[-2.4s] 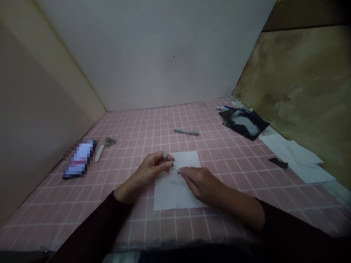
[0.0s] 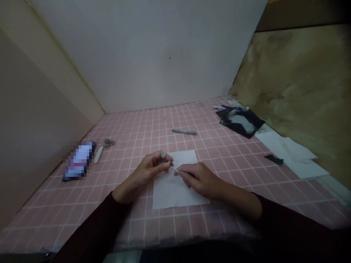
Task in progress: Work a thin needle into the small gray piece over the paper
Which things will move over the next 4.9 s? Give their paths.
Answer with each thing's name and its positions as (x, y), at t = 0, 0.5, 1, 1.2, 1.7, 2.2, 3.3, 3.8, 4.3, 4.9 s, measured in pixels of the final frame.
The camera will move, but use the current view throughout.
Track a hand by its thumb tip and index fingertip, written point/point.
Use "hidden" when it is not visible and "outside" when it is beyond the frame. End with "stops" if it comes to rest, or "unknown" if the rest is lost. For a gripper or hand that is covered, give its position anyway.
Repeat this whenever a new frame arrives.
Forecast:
right hand: (180, 174)/(177, 181) (183, 174)/(178, 177) (181, 166)/(177, 173) (180, 168)/(177, 175) (180, 166)/(178, 173) (180, 172)/(181, 179) (179, 173)/(179, 181) (180, 167)/(177, 175) stops

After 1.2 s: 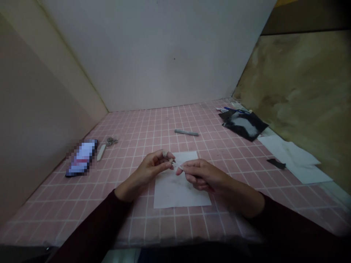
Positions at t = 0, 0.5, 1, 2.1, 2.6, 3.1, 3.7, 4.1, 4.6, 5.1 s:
right hand: (182, 168)/(178, 175) (182, 167)/(179, 173) (181, 172)/(182, 179) (181, 173)/(180, 181) (182, 167)/(178, 175) (182, 165)/(180, 173) (182, 168)/(179, 175) (181, 175)/(180, 182) (182, 168)/(179, 175) (184, 164)/(179, 170)

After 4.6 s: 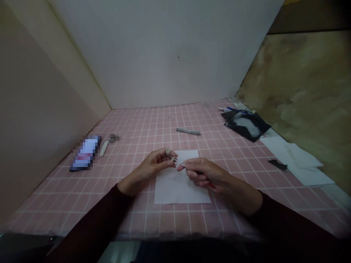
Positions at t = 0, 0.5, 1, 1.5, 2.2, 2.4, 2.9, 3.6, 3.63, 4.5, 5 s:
small gray piece: (174, 160) (174, 158) (175, 163) (168, 155) (174, 161) (172, 161) (173, 163) stops
left hand: (174, 162)/(175, 159) (173, 158)/(177, 154) (178, 168)/(180, 162) (167, 157)/(170, 151) (174, 165)/(175, 158) (174, 164)/(175, 160) (176, 167)/(177, 162) (176, 165)/(178, 161) stops
right hand: (184, 165)/(180, 172) (185, 162)/(181, 167) (180, 166)/(180, 173) (183, 165)/(181, 172) (183, 167)/(180, 173) (181, 168)/(179, 176) (181, 166)/(180, 172) (182, 165)/(180, 172) (182, 166)/(179, 172) (181, 172)/(183, 180) (181, 170)/(181, 178)

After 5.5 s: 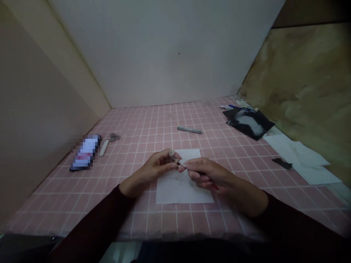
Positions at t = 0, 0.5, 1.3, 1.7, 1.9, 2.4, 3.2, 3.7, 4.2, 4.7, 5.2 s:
right hand: (185, 165)/(182, 172) (186, 165)/(183, 172) (185, 164)/(181, 171) (185, 167)/(184, 174) (186, 165)/(182, 172) (186, 165)/(185, 171) (186, 164)/(184, 171) (185, 165)/(183, 172) (185, 171)/(184, 178) (185, 171)/(184, 178) (187, 173)/(184, 178)

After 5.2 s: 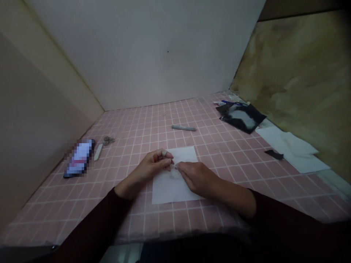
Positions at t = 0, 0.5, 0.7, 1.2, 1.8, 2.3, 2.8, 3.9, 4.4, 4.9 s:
right hand: (182, 171)/(179, 176) (180, 164)/(179, 171) (179, 166)/(176, 174) (180, 162)/(178, 169) (180, 163)/(177, 170) (179, 169)/(178, 175) (179, 170)/(179, 178) (180, 163)/(177, 169) (179, 166)/(178, 174) (178, 171)/(178, 177)

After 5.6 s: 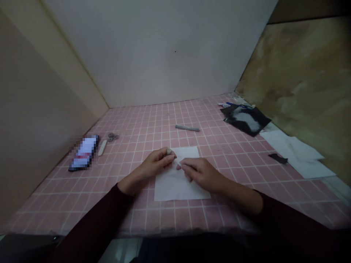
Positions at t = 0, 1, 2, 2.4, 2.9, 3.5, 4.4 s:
left hand: (175, 156)/(175, 160) (175, 160)/(177, 156) (177, 162)/(178, 159) (176, 159)/(177, 159) (176, 160)/(177, 158) (176, 160)/(176, 156) (177, 163)/(178, 159)

